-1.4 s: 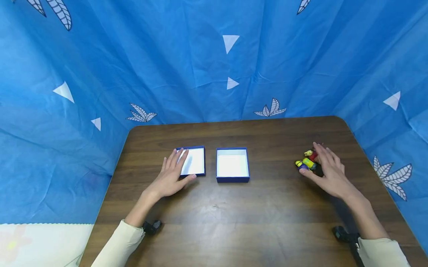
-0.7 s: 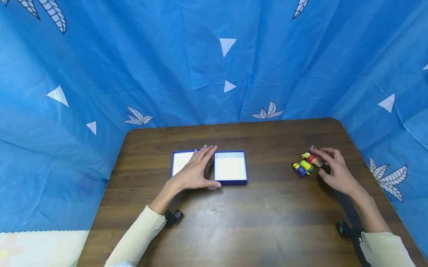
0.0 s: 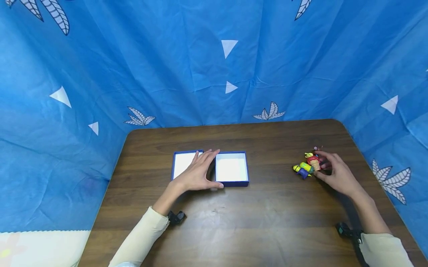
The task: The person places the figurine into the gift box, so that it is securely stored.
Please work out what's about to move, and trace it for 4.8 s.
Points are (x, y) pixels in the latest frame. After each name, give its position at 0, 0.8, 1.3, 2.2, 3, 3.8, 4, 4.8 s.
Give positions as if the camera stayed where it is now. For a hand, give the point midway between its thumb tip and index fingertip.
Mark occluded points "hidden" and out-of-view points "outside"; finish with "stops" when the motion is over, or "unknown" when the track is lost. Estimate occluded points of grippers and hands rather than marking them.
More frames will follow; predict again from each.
red and tan ice cream cone figurine: (313, 161) (311, 162) (312, 160) (306, 155) (298, 155) stops
right hand: (318, 164) (315, 165) (316, 163) (311, 159) (302, 160) (300, 158) stops

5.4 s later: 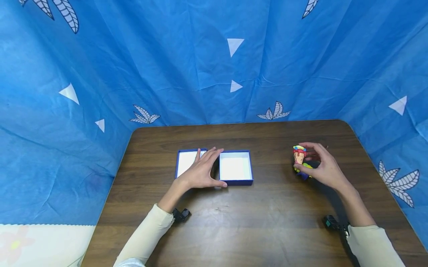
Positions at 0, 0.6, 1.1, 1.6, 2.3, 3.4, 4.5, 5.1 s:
red and tan ice cream cone figurine: (299, 154) (288, 153) (272, 152) (260, 154) (242, 160) (228, 166) (226, 171) (225, 172)
right hand: (300, 156) (290, 154) (275, 155) (262, 157) (243, 163) (228, 171) (227, 174) (225, 174)

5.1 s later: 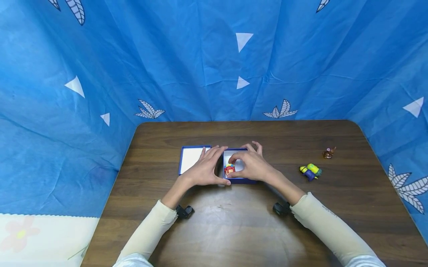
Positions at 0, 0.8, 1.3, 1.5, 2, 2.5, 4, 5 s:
right hand: (229, 172) (240, 163) (258, 159) (265, 160) (281, 165) (298, 169) (316, 174) (320, 172)

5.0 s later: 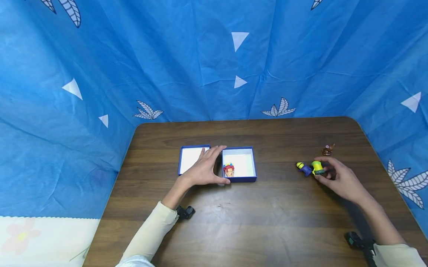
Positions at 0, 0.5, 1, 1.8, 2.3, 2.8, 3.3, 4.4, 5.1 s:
yellow minion figurine in green: (318, 168) (319, 167) (319, 169) (318, 169) (317, 169) (317, 167) (302, 163) (264, 160) (251, 160)
right hand: (319, 170) (320, 169) (318, 170) (318, 171) (317, 171) (317, 168) (303, 164) (266, 160) (251, 162)

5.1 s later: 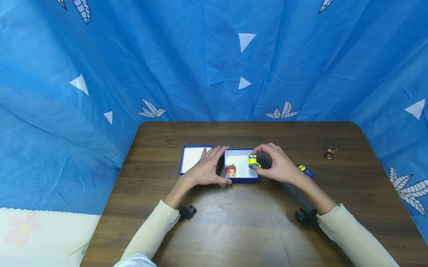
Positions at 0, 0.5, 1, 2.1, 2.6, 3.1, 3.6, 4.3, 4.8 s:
yellow minion figurine in green: (253, 161) (246, 164) (243, 167) (240, 171) stops
right hand: (253, 162) (246, 165) (243, 168) (242, 173) (242, 168) (256, 159) (286, 166) (300, 174) (305, 173)

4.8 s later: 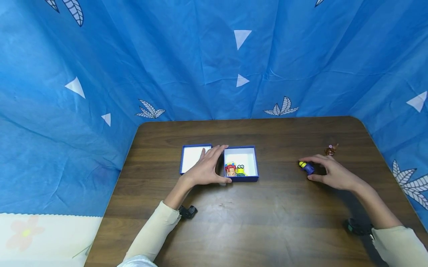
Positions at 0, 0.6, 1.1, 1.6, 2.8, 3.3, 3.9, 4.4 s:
yellow minion figurine in blue: (307, 168) (306, 167) (305, 160) (304, 161) (297, 160) (293, 160) (280, 158) (268, 158)
right hand: (306, 170) (305, 168) (305, 162) (303, 162) (299, 162) (294, 161) (281, 159) (268, 159)

